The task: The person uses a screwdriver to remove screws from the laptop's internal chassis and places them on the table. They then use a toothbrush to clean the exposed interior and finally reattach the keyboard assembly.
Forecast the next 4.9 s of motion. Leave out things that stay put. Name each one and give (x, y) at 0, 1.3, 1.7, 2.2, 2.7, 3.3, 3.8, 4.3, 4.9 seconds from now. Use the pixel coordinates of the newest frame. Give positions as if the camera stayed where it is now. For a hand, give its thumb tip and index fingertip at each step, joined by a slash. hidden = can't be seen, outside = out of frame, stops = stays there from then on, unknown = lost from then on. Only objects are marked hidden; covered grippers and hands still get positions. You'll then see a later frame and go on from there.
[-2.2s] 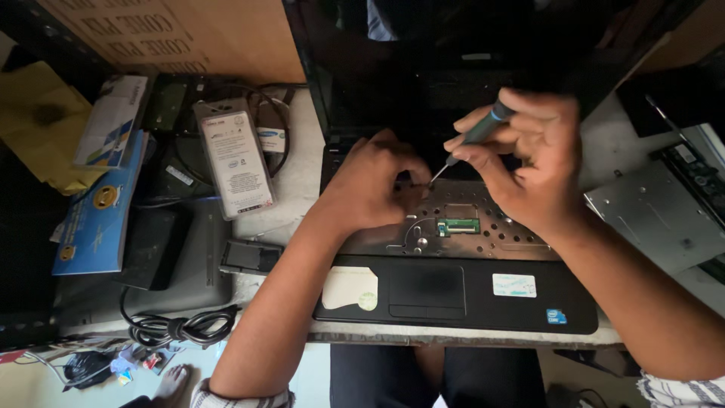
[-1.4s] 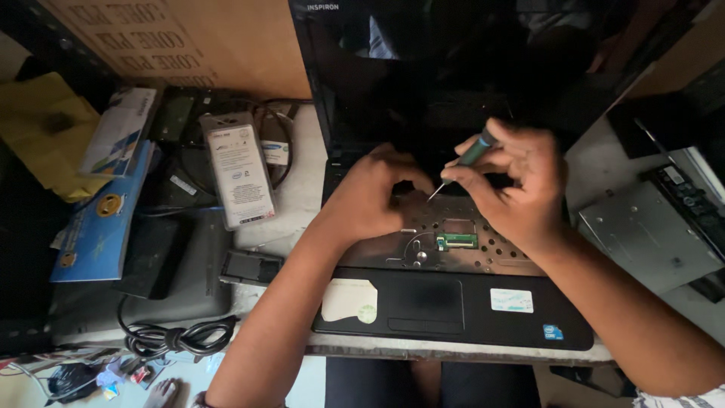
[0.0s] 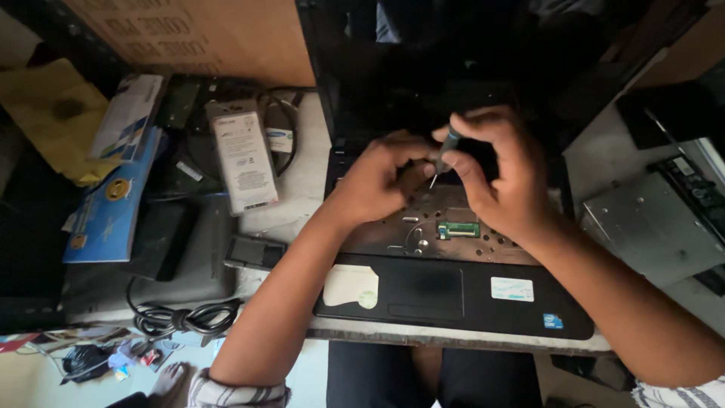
green-handled precision screwdriver: (445, 151) (447, 162) (445, 146) (444, 151) (437, 155) (505, 161) (469, 179) (461, 184) (460, 184)
left hand: (435, 171)/(445, 157) (434, 195)/(446, 162) (253, 206)/(258, 198) (262, 245)/(250, 250) (262, 247)/(251, 253) (378, 219)/(367, 207) (399, 226)/(388, 210) (398, 224)/(386, 212) (404, 228)/(391, 212)
right hand: (445, 152)/(452, 121) (438, 170)/(457, 134) (451, 157)/(461, 123) (440, 153)/(458, 121) (440, 161)/(446, 124) (492, 161)/(557, 105) (462, 188)/(507, 131) (460, 191)/(500, 136) (450, 192)/(495, 137)

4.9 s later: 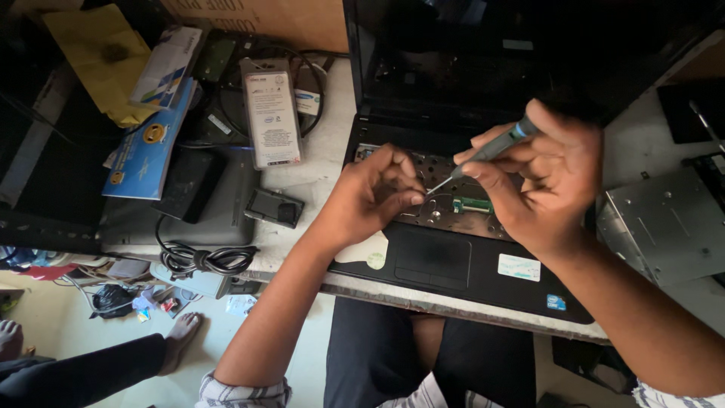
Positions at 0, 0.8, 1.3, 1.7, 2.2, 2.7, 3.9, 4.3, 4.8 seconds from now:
green-handled precision screwdriver: (485, 153) (461, 176) (456, 181) (453, 176) (452, 182) (451, 184) (451, 188) (447, 178) (446, 183)
tiny screw: (425, 194) (439, 216) (437, 219) (438, 218) (438, 217) hidden hidden hidden hidden
left hand: (421, 198)/(410, 180) (413, 185)/(412, 166) (418, 184)/(414, 169) (418, 184)/(411, 174) (422, 191)/(419, 178) (453, 208)/(433, 183) (412, 213)/(419, 193) (277, 196)/(270, 196) (267, 196)/(270, 193)
right hand: (473, 162)/(526, 106) (454, 184)/(466, 140) (449, 190)/(457, 147) (458, 184)/(455, 146) (455, 184)/(444, 148) (453, 188)/(434, 153) (431, 193)/(434, 156) (456, 179)/(441, 141) (449, 182)/(434, 147)

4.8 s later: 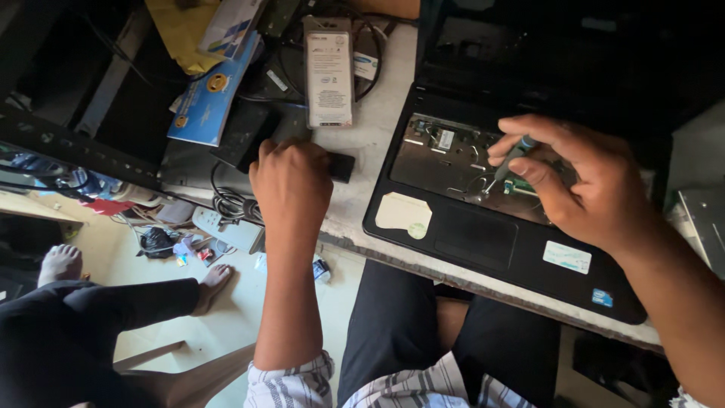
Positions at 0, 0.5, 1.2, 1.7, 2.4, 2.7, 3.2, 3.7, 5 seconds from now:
green-handled precision screwdriver: (509, 162) (507, 165) (513, 176) (634, 108) (617, 120) (624, 119) (618, 123) (624, 108) (441, 76)
tiny screw: hidden hidden hidden (506, 130) (508, 139) (509, 137) (507, 135) (514, 118) (417, 117)
left hand: (319, 160)/(322, 158) (334, 159)/(325, 166) (405, 140)/(402, 122) (494, 133)/(499, 123) (504, 132)/(509, 121) (502, 132)/(508, 121) (500, 131)/(506, 120) (497, 120)/(501, 101) (316, 24)/(358, 36)
right hand: (511, 163)/(503, 123) (511, 165)/(502, 124) (519, 174)/(517, 141) (646, 112)/(722, 72) (624, 122)/(690, 76) (629, 121)/(701, 75) (624, 129)/(679, 91) (627, 108)/(704, 75) (441, 75)/(437, 20)

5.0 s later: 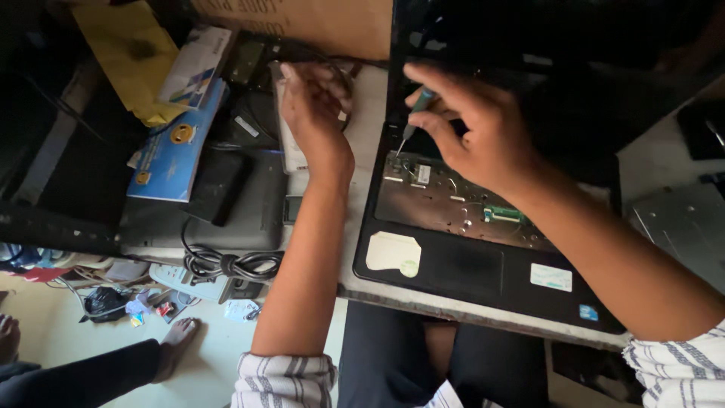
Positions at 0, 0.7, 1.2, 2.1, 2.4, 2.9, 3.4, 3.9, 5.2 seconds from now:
green-handled precision screwdriver: (416, 116) (399, 115) (389, 115) (400, 119) (397, 114) (397, 109) (397, 108) (390, 119) (586, 169)
left hand: (284, 69)/(326, 77) (294, 67)/(338, 77) (298, 71)/(341, 81) (302, 71)/(344, 79) (300, 70)/(343, 79) (299, 69)/(343, 76) (305, 68)/(347, 76) (313, 70)/(352, 73) (295, 224)/(299, 219)
right hand: (415, 114)/(409, 66) (397, 128)/(389, 74) (388, 125)/(372, 83) (381, 130)/(375, 84) (387, 119)/(373, 78) (388, 116)/(377, 70) (393, 125)/(386, 61) (392, 122)/(374, 88) (604, 172)/(588, 167)

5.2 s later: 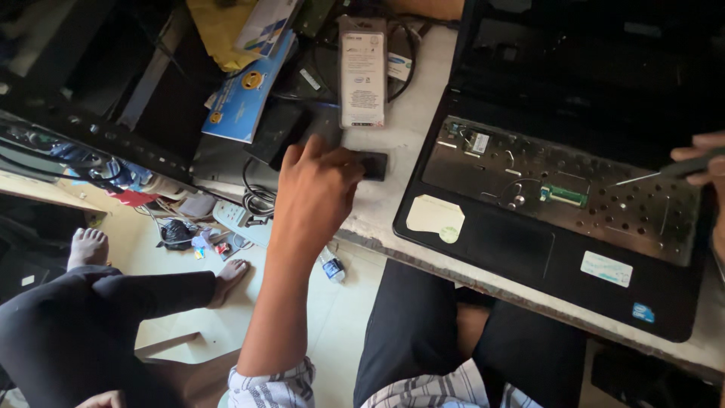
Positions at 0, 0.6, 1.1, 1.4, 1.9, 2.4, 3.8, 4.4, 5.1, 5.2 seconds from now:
green-handled precision screwdriver: (685, 168) (685, 163) (679, 164) (676, 168) (672, 169) (669, 173) outside outside outside (724, 168)
tiny screw: hidden hidden hidden hidden hidden hidden hidden (591, 178) (601, 182) (611, 175)
left hand: (352, 181)/(357, 178) (359, 183)/(361, 169) (356, 178)/(363, 173) (349, 175)/(356, 172) (350, 175)/(365, 169) (337, 186)/(360, 171) (573, 177)/(586, 170) (575, 181)/(592, 175) (587, 180)/(603, 177) (591, 182)/(604, 177)
right hand: (709, 173)/(688, 165) (704, 166)/(688, 163) (699, 160)/(678, 153) (696, 161)/(678, 155) (696, 162)/(681, 162) (681, 175)/(672, 166) outside outside (722, 178)/outside (710, 175)/outside

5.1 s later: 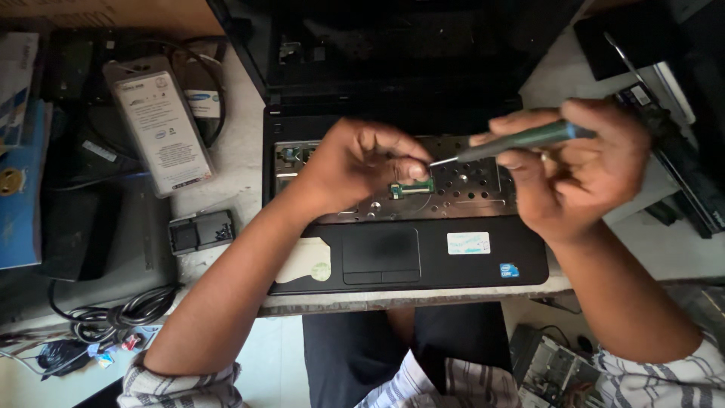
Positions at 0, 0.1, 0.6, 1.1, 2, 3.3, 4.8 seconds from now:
green-handled precision screwdriver: (512, 142) (507, 140) (573, 152) (585, 159) (562, 170) (571, 186) (584, 165)
tiny screw: (428, 167) (428, 164) (514, 203) (532, 199) stops
left hand: (417, 169)/(429, 161) (419, 171)/(429, 161) (383, 121)/(387, 115) (390, 116)/(391, 110) (390, 113)/(394, 112) (390, 113)/(393, 116) (384, 110)/(392, 112)
right hand: (510, 147)/(572, 99) (501, 146)/(562, 98) (569, 153)/(587, 96) (579, 160)/(605, 109) (566, 185)/(568, 144) (562, 188)/(567, 154) (559, 168)/(576, 121)

